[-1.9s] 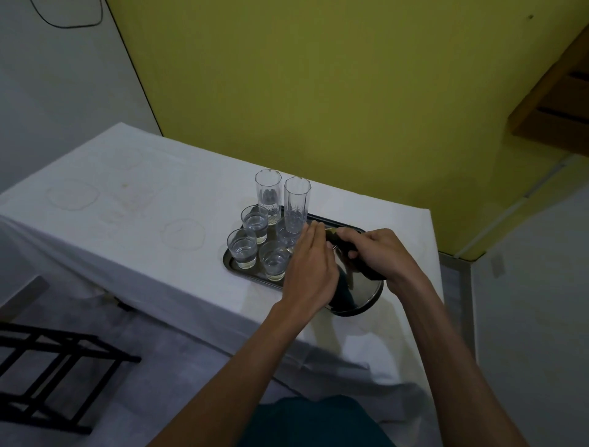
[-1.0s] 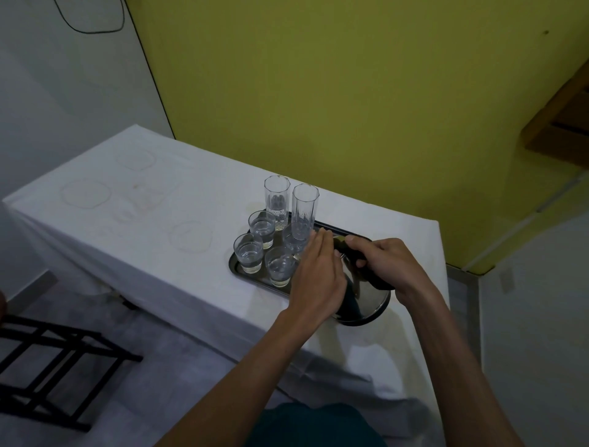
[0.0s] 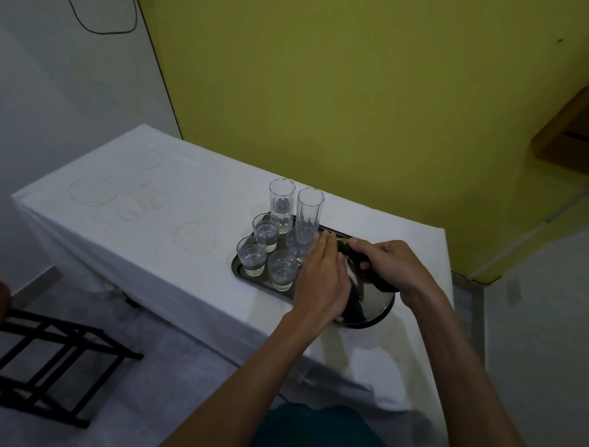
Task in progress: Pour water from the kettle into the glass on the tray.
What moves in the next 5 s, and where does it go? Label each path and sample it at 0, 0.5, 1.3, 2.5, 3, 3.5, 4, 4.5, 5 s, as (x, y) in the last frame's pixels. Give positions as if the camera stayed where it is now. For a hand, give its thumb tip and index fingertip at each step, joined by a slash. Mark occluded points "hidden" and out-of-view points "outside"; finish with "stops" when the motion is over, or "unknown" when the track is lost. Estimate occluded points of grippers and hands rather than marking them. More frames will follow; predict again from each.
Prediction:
steel kettle with black handle: (358, 290) (359, 290) (368, 265) (356, 263) stops
left hand: (340, 251)/(331, 229) (341, 253)/(333, 229) (353, 225)/(344, 206) (344, 229)/(339, 210) stops
right hand: (349, 236)/(359, 265) (352, 238)/(363, 266) (366, 213)/(371, 242) (352, 217)/(362, 244) stops

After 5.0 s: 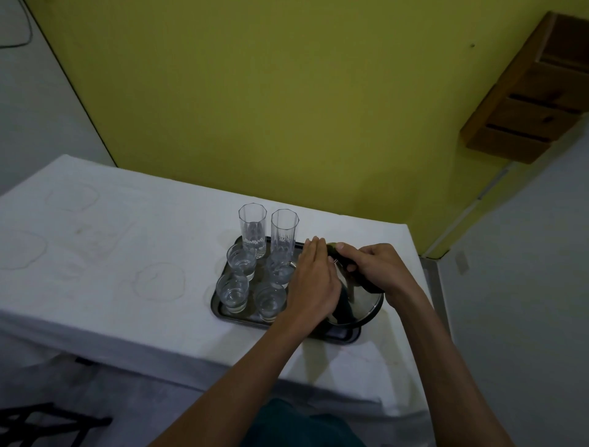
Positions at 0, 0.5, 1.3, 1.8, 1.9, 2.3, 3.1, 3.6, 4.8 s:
steel kettle with black handle: (348, 289) (349, 292) (348, 296) (352, 294) (353, 288) (349, 255) (349, 243) stops
left hand: (330, 256)/(320, 234) (330, 258)/(320, 236) (331, 262)/(321, 240) (338, 256)/(327, 236) (342, 249)/(330, 229) (336, 217)/(327, 198) (329, 203)/(323, 191) (328, 201)/(323, 191) (325, 200)/(319, 190)
right hand: (336, 242)/(349, 269) (337, 242)/(349, 271) (338, 248)/(349, 275) (345, 247)/(354, 273) (348, 242)/(358, 269) (347, 205)/(348, 231) (337, 189)/(349, 215) (336, 188)/(349, 214) (330, 187)/(346, 211)

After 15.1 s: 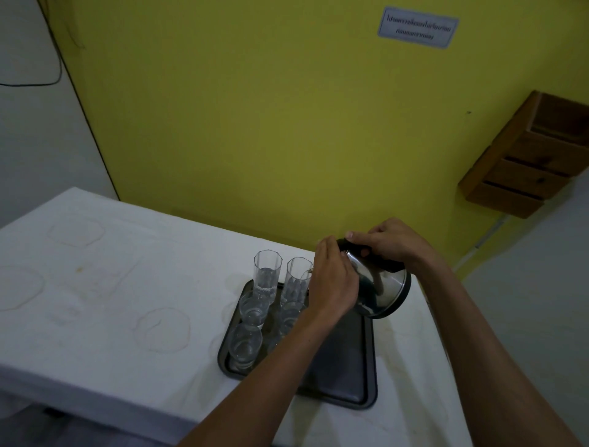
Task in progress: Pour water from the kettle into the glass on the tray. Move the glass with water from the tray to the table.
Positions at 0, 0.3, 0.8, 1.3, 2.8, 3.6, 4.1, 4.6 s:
steel kettle with black handle: (370, 281) (368, 279) (368, 277) (368, 281) (353, 329) (333, 326) stops
short clear glass: (245, 348) (245, 348) (245, 348) (245, 348) (245, 348) (245, 348) (242, 344) (200, 328)
short clear glass: (274, 346) (274, 346) (274, 346) (274, 346) (274, 346) (274, 346) (272, 356) (229, 323)
left hand: (344, 251)/(336, 241) (342, 249)/(334, 237) (341, 248)/(331, 232) (342, 249)/(332, 234) (340, 334)/(362, 308) (256, 337)/(258, 312) (261, 350)/(249, 333) (215, 344)/(196, 317)
right hand: (344, 232)/(365, 253) (341, 231)/(362, 251) (339, 230)/(361, 250) (343, 232)/(364, 255) (355, 353)/(344, 346) (270, 371)/(297, 348) (263, 367)/(292, 342) (228, 344)/(250, 313)

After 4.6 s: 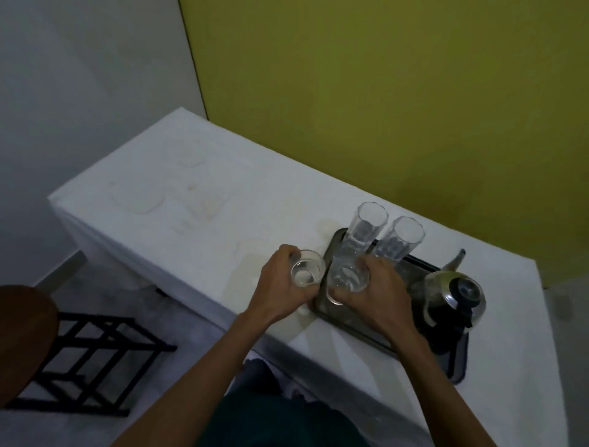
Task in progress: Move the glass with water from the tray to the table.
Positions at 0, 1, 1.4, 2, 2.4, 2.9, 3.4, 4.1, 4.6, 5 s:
short clear glass: (306, 270) (133, 171) (132, 179) (134, 184) stops
short clear glass: (348, 277) (169, 130) (174, 134) (181, 140) stops
tall faceted glass: (364, 228) (364, 228) (364, 228) (364, 228) (364, 228) (370, 226) (308, 203) (260, 231) stops
tall faceted glass: (398, 241) (398, 241) (398, 241) (398, 241) (398, 241) (394, 239) (342, 176) (299, 178) stops
left hand: (318, 289)/(301, 258) (142, 174)/(124, 154) (138, 181)/(120, 162) (199, 171)/(191, 149) (335, 228)/(331, 196) (379, 230)/(376, 198) (317, 211)/(313, 172) (270, 243)/(262, 202) (339, 250)/(341, 216) (356, 277)/(357, 237)
right hand: (330, 291)/(352, 266) (167, 143)/(182, 127) (166, 142)/(182, 126) (208, 165)/(225, 147) (367, 209)/(388, 193) (390, 240)/(407, 216) (336, 182)/(350, 155) (290, 179)/(305, 158) (356, 219)/(367, 197) (368, 284)/(391, 260)

